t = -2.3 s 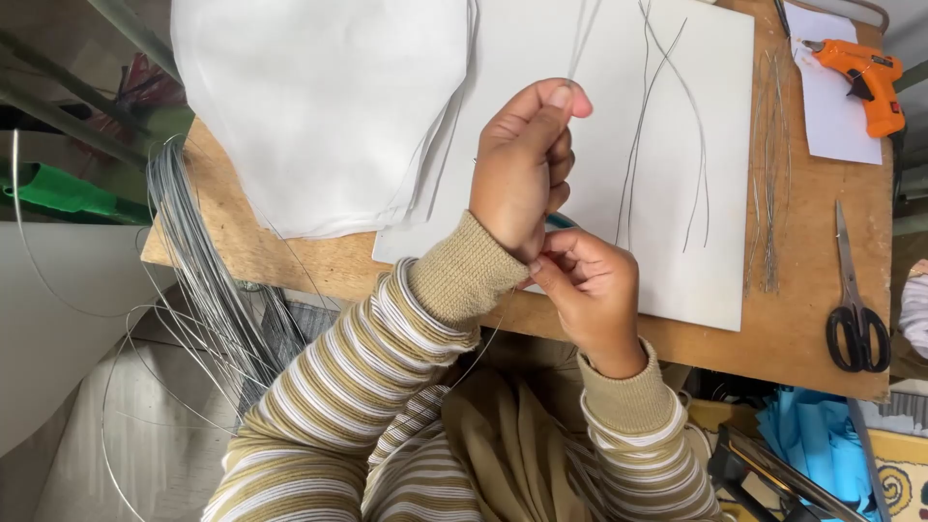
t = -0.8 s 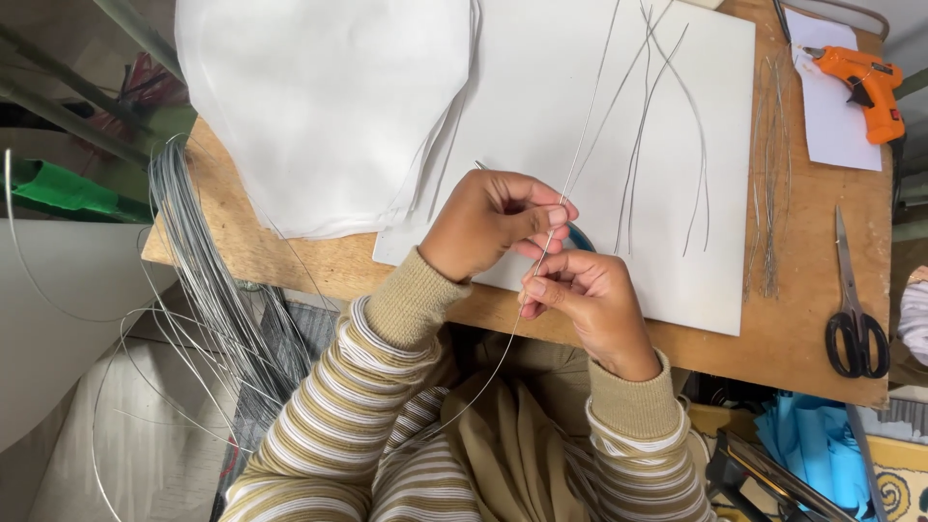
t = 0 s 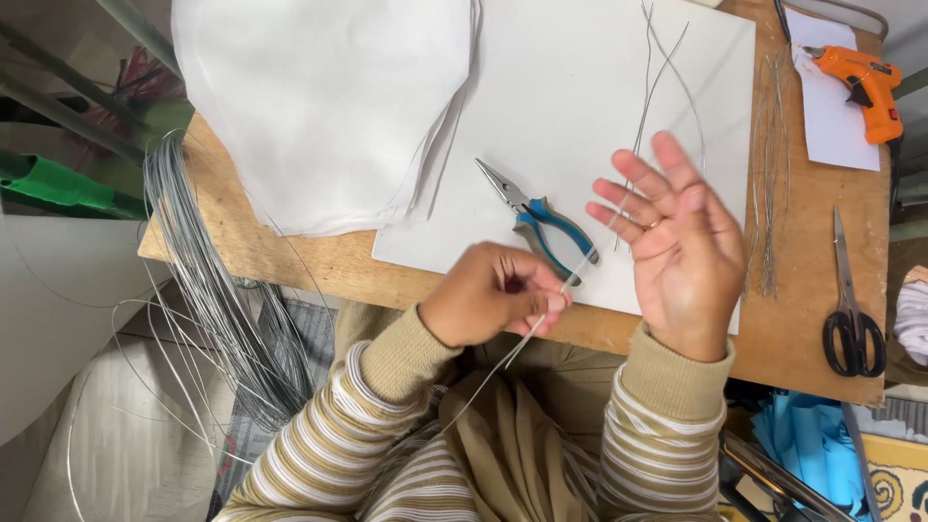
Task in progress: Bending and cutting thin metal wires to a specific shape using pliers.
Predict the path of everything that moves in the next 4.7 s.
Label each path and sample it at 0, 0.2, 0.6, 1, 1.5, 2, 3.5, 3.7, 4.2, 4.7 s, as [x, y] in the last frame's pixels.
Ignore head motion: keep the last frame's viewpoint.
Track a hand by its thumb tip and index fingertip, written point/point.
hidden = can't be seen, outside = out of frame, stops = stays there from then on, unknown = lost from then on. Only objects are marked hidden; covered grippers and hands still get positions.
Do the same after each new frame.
blue and grey needle-nose pliers: [534, 216] [534, 216] [534, 216] [534, 216] [534, 216] [534, 216] [534, 216] [534, 216] [541, 227] [549, 255]
bunch of thin metal wires: [594, 249] [620, 271] [624, 268] [635, 259] [647, 250] [656, 241] [689, 239] [663, 218] [593, 117] [532, 106]
left hand: [568, 300]/[564, 309] [566, 345]/[567, 352] [553, 360]/[557, 365] [557, 356]/[557, 366] [559, 363]/[560, 371] [561, 364]/[559, 374] [551, 365]/[549, 379] [531, 340]/[543, 353] [527, 205]/[535, 208] [513, 159]/[516, 170]
right hand: [694, 189]/[661, 143] [712, 169]/[678, 134] [723, 168]/[705, 123] [732, 164]/[721, 117] [739, 163]/[726, 116] [739, 154]/[722, 114] [824, 121]/[810, 154] [801, 98]/[784, 115] [528, 256]/[556, 187] [563, 269]/[544, 234]

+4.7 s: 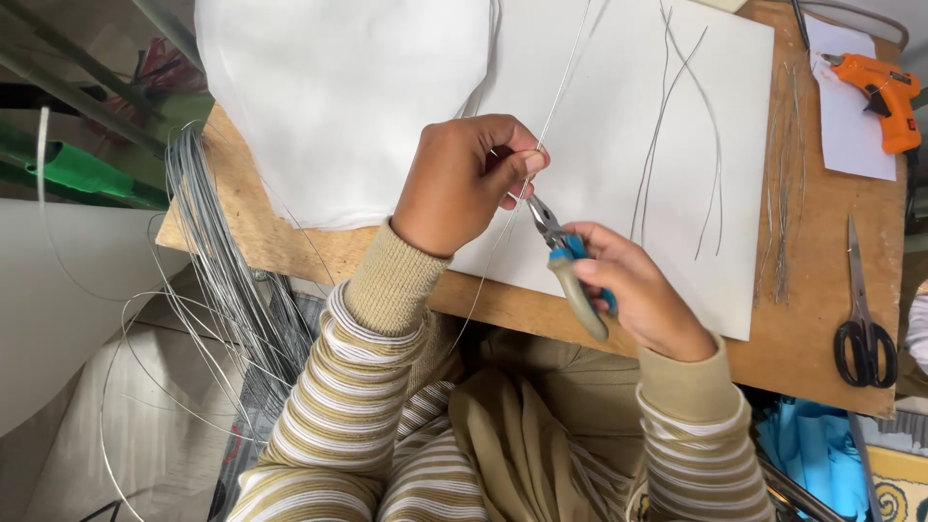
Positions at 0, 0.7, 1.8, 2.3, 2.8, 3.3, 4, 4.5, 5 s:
blue and grey needle-nose pliers: [564, 254] [600, 313] [593, 316] [588, 313] [584, 303] [585, 290] [581, 288] [585, 269] [602, 206]
bunch of thin metal wires: [555, 104] [578, 125] [635, 160] [623, 151] [615, 146] [607, 141] [604, 132] [601, 119] [527, 82]
left hand: [533, 157]/[536, 167] [559, 177]/[560, 185] [604, 201]/[608, 213] [590, 193]/[591, 197] [586, 193]/[583, 193] [576, 190]/[566, 194] [576, 186]/[573, 185] [576, 163]/[574, 165] [549, 108]/[560, 107]
right hand: [578, 268]/[558, 233] [668, 370]/[568, 304] [628, 330]/[569, 321] [614, 344]/[553, 318] [577, 328]/[545, 310] [598, 316]/[560, 291] [585, 306]/[553, 288] [566, 288]/[563, 262] [620, 194]/[630, 210]

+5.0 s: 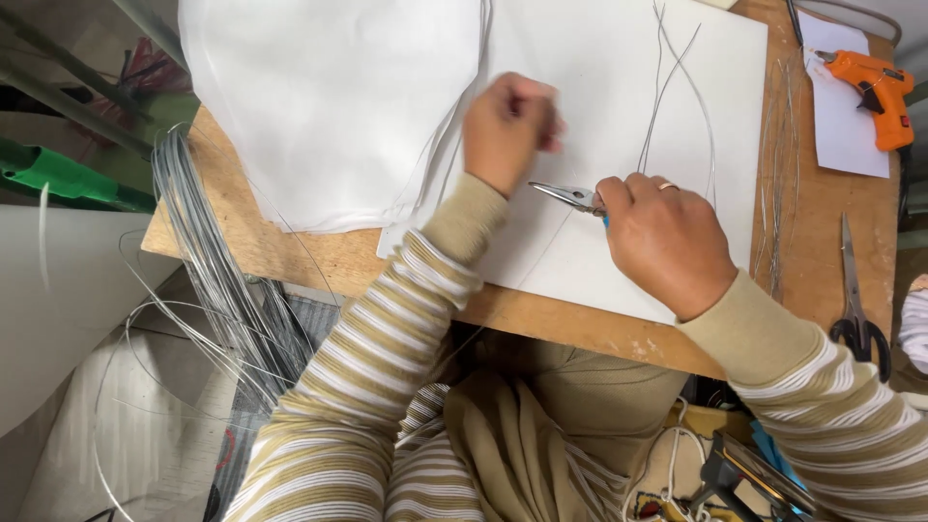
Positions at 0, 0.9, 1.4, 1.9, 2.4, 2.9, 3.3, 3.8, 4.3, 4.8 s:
blue and grey needle-nose pliers: [592, 204] [571, 202] [569, 203] [580, 220] stops
bunch of thin metal wires: [515, 80] [520, 83] [527, 86] [536, 92] [544, 101] [492, 304] [512, 309] [568, 307] [576, 295] [579, 277]
left hand: [537, 106]/[548, 104] [524, 112]/[523, 121] [527, 120]/[529, 126] [532, 124]/[537, 129] [544, 130]/[538, 139] [492, 270]/[495, 303] [442, 336]/[444, 347] [444, 349]/[440, 367] [452, 346]/[447, 370] [444, 355]/[436, 374]
right hand: [610, 192]/[620, 208] [562, 234]/[579, 203] [562, 242]/[562, 213] [380, 474]/[357, 466] [359, 399]/[368, 418] [466, 370]/[448, 355] [609, 316]/[589, 311] [681, 274]/[670, 281] [657, 250]/[656, 222] [661, 241]/[647, 223]

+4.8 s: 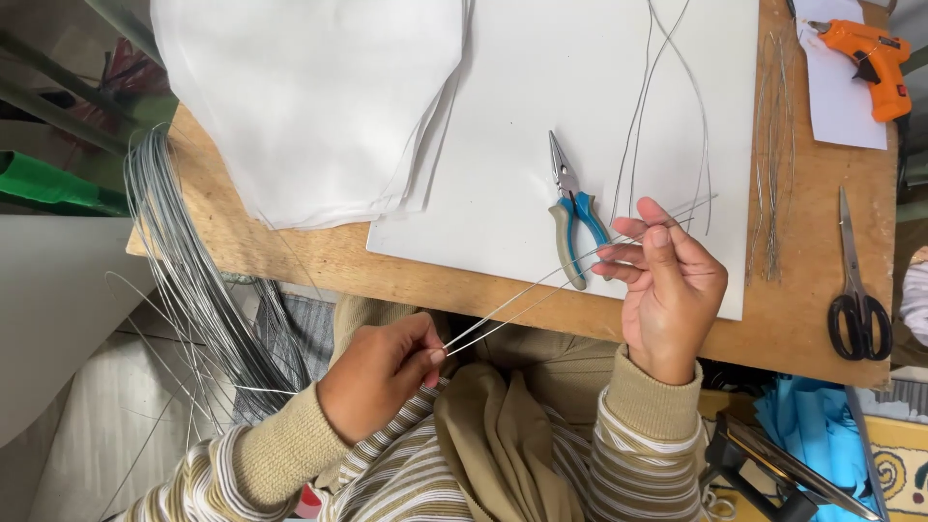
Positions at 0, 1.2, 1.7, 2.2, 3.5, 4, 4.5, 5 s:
bunch of thin metal wires: [573, 267] [635, 243] [511, 304] [604, 241] [529, 313] [544, 317] [546, 317] [615, 231]
left hand: [440, 351]/[432, 371] [635, 236]/[644, 225] [596, 244]/[597, 240] [584, 236]/[592, 227] [648, 215]/[655, 214] [650, 223]/[650, 220] [641, 214]/[649, 215] [767, 80]/[750, 101]
right hand: [655, 227]/[640, 210] [621, 248]/[604, 248] [585, 260]/[568, 280] [597, 245]/[584, 272] [581, 270]/[565, 268] [580, 274]/[566, 269] [576, 281]/[565, 265] [582, 271]/[582, 267]

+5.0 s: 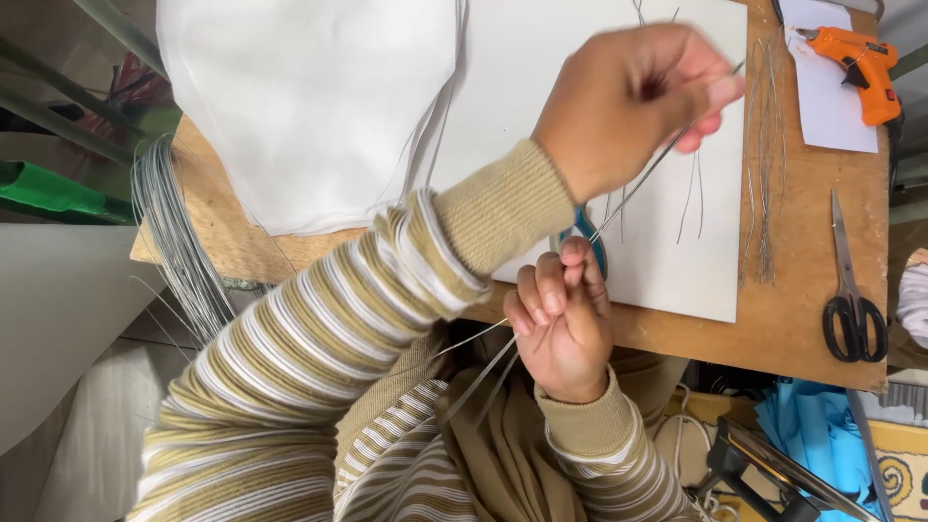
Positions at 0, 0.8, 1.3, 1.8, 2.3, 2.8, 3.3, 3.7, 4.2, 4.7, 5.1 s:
blue and grey needle-nose pliers: [580, 222] [580, 222] [580, 222] [580, 222] [580, 222] [580, 222] [580, 222] [580, 222] [580, 222] [580, 222] [555, 215]
bunch of thin metal wires: [597, 232] [596, 203] [656, 196] [674, 186] [658, 182] [674, 171] [679, 168] [675, 157] [671, 155] [662, 150] [597, 121]
left hand: [736, 84]/[720, 105] [666, 47]/[642, 85] [538, 273]/[532, 267] [535, 285]/[537, 272] [542, 289]/[544, 275] [559, 273]/[560, 257] [568, 252]/[582, 247] [572, 262]/[575, 245] [581, 254]/[584, 243] [586, 247]/[587, 241] [558, 194]/[560, 191]
right hand: [568, 272]/[567, 268] [522, 285]/[515, 283] [594, 244]/[587, 236] [604, 242]/[600, 228] [595, 235]/[589, 225] [599, 224]/[594, 213] [609, 220]/[604, 210] [593, 221]/[589, 212] [590, 220]/[588, 215] [594, 213]/[593, 201] [540, 254]/[590, 201]

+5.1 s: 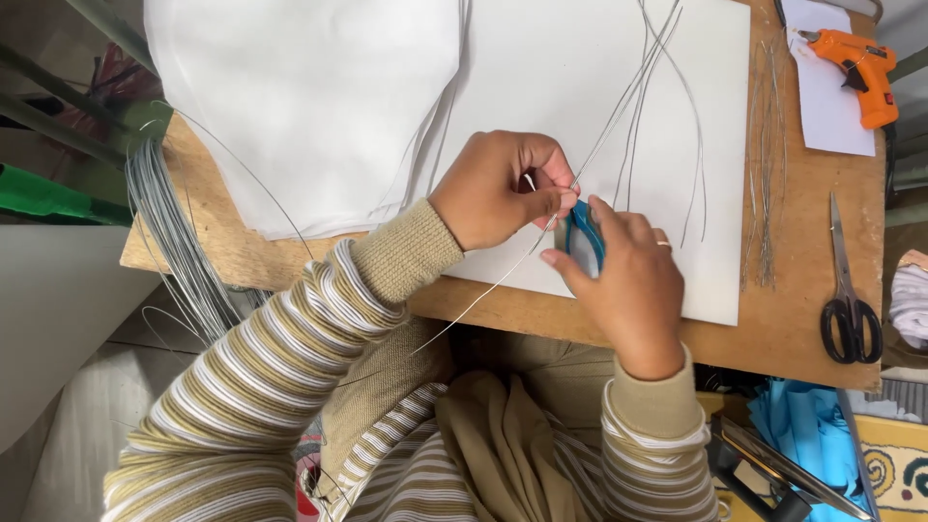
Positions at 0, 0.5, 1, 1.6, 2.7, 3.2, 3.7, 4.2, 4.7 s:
blue and grey needle-nose pliers: [577, 225] [580, 239] [583, 322] [580, 332] [580, 336] [584, 339] [578, 335] [579, 346] [582, 353]
bunch of thin metal wires: [609, 123] [593, 109] [584, 123] [590, 132] [626, 177] stops
left hand: [568, 197]/[570, 194] [560, 185]/[558, 184] [566, 193]/[562, 191] [568, 216]/[555, 213] [598, 259]/[583, 257] [583, 256]/[575, 250] [585, 261]/[580, 258] stops
right hand: [546, 257]/[597, 203] [580, 263]/[581, 214] [612, 353]/[545, 295] [695, 419]/[570, 299] [707, 337]/[534, 328] [714, 356]/[547, 330] [706, 354]/[543, 331] [657, 379]/[541, 341] [651, 389]/[549, 350]

